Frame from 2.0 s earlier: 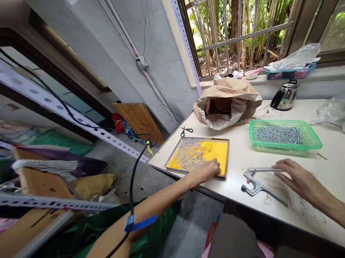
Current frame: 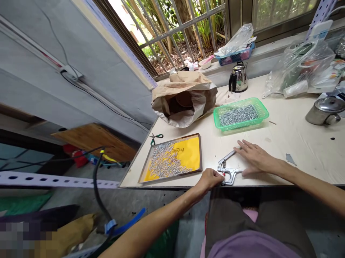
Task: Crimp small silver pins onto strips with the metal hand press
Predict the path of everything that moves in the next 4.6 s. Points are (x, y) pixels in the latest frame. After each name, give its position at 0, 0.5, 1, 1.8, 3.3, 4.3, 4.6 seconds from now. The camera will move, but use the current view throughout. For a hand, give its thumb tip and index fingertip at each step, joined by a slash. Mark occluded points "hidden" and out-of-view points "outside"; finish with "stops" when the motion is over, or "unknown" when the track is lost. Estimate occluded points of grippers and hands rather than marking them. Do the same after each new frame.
metal hand press: (231, 171) (231, 170) (243, 162) (228, 162) (225, 166) (228, 172) (228, 172)
left hand: (226, 178)/(217, 184) (224, 177)/(217, 184) (244, 177)/(244, 156) (248, 172)/(249, 165) (187, 160)/(190, 160) (223, 178)/(221, 181) (224, 177)/(219, 182)
right hand: (242, 175)/(233, 150) (244, 171)/(232, 153) (251, 176)/(243, 155) (249, 163)/(248, 155) (235, 166)/(234, 165) (240, 169)/(237, 175) (242, 174)/(232, 151)

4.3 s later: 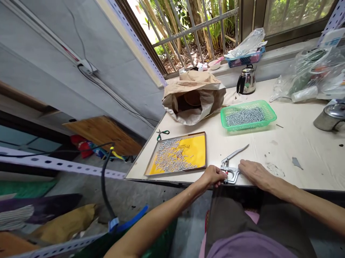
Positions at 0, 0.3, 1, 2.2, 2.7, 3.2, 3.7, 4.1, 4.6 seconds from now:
metal hand press: (233, 171) (233, 171) (238, 166) (231, 164) (239, 153) (232, 167) stops
left hand: (227, 177)/(226, 180) (228, 176)/(223, 180) (238, 175)/(237, 162) (252, 176)/(252, 172) (236, 189)/(240, 186) (192, 153)/(194, 157) (219, 165)/(222, 169) (221, 167)/(222, 169) (227, 173)/(224, 177)
right hand: (245, 169)/(242, 174) (246, 174)/(237, 151) (247, 173)/(244, 161) (249, 148)/(249, 150) (224, 167)/(226, 171) (247, 128)/(241, 128) (247, 169)/(246, 173) stops

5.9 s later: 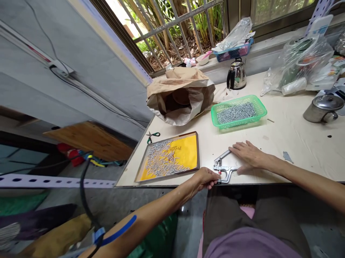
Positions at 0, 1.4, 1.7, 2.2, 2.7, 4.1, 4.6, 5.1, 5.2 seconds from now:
metal hand press: (226, 169) (226, 165) (223, 161) (222, 172) (223, 167) (222, 169) stops
left hand: (227, 177)/(217, 181) (243, 170)/(239, 171) (242, 171)/(241, 158) (215, 186)/(219, 184) (219, 176)/(216, 178) (206, 169)/(207, 171) (216, 175)/(215, 178) (220, 176)/(211, 181) (220, 176)/(210, 181)
right hand: (238, 173)/(229, 149) (247, 166)/(246, 172) (245, 168)/(241, 158) (222, 162)/(216, 163) (231, 147)/(230, 151) (238, 167)/(237, 173) (241, 168)/(238, 175) (236, 172)/(231, 156) (238, 174)/(230, 150)

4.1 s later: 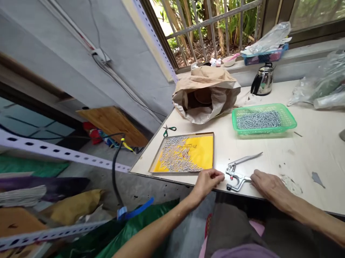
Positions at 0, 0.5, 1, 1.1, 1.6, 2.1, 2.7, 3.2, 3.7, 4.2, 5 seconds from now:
metal hand press: (239, 177) (240, 179) (240, 178) (241, 178) (246, 174) (241, 174) (242, 173) (246, 165) (241, 176) (244, 179) (246, 180)
left hand: (222, 174)/(222, 176) (231, 182)/(229, 186) (235, 184)/(225, 187) (237, 184)/(225, 187) (246, 183)/(245, 176) (258, 180)/(255, 178) (275, 198)/(274, 186) (211, 170)/(214, 171) (187, 153)/(190, 155) (231, 176)/(230, 177) (240, 185)/(237, 187)
right hand: (257, 179)/(255, 186) (262, 181)/(257, 188) (254, 184)/(249, 165) (255, 186)/(248, 158) (257, 182)/(249, 162) (262, 180)/(262, 179) (262, 156)/(262, 159) (225, 177)/(222, 173) (255, 135)/(251, 131) (262, 182)/(260, 188) (257, 184)/(252, 168)

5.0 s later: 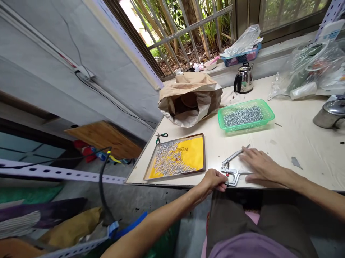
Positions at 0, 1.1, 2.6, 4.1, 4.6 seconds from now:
metal hand press: (234, 173) (245, 166) (224, 172) (230, 174) (230, 172)
left hand: (230, 179)/(227, 181) (247, 176)/(245, 164) (180, 155)/(181, 157) (224, 179)/(218, 183) (225, 176)/(222, 177)
right hand: (246, 176)/(240, 161) (253, 174)/(249, 166) (222, 150)/(218, 154) (243, 177)/(239, 167) (245, 175)/(236, 158)

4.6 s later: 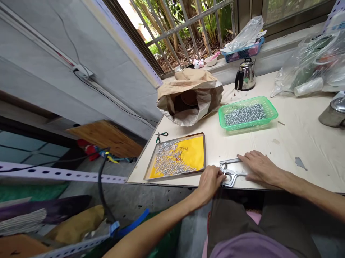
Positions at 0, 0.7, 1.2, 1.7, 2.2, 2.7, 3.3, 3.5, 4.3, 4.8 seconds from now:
metal hand press: (231, 172) (231, 167) (231, 172) (232, 159) (234, 155) (230, 161) (235, 162) (236, 170) (236, 172) (236, 173)
left hand: (226, 176)/(223, 177) (248, 174)/(245, 171) (260, 188)/(258, 176) (258, 172)/(259, 168) (258, 213)/(263, 209) (184, 160)/(185, 164) (186, 156)/(188, 160) (212, 164)/(213, 167) (230, 176)/(225, 183) (228, 178)/(226, 183)
right hand: (246, 175)/(237, 158) (252, 172)/(251, 175) (253, 167)/(247, 159) (247, 141)/(248, 143) (221, 169)/(221, 174) (225, 127)/(219, 129) (253, 165)/(244, 167) (251, 172)/(245, 174) (251, 174)/(244, 177) (251, 178)/(242, 176)

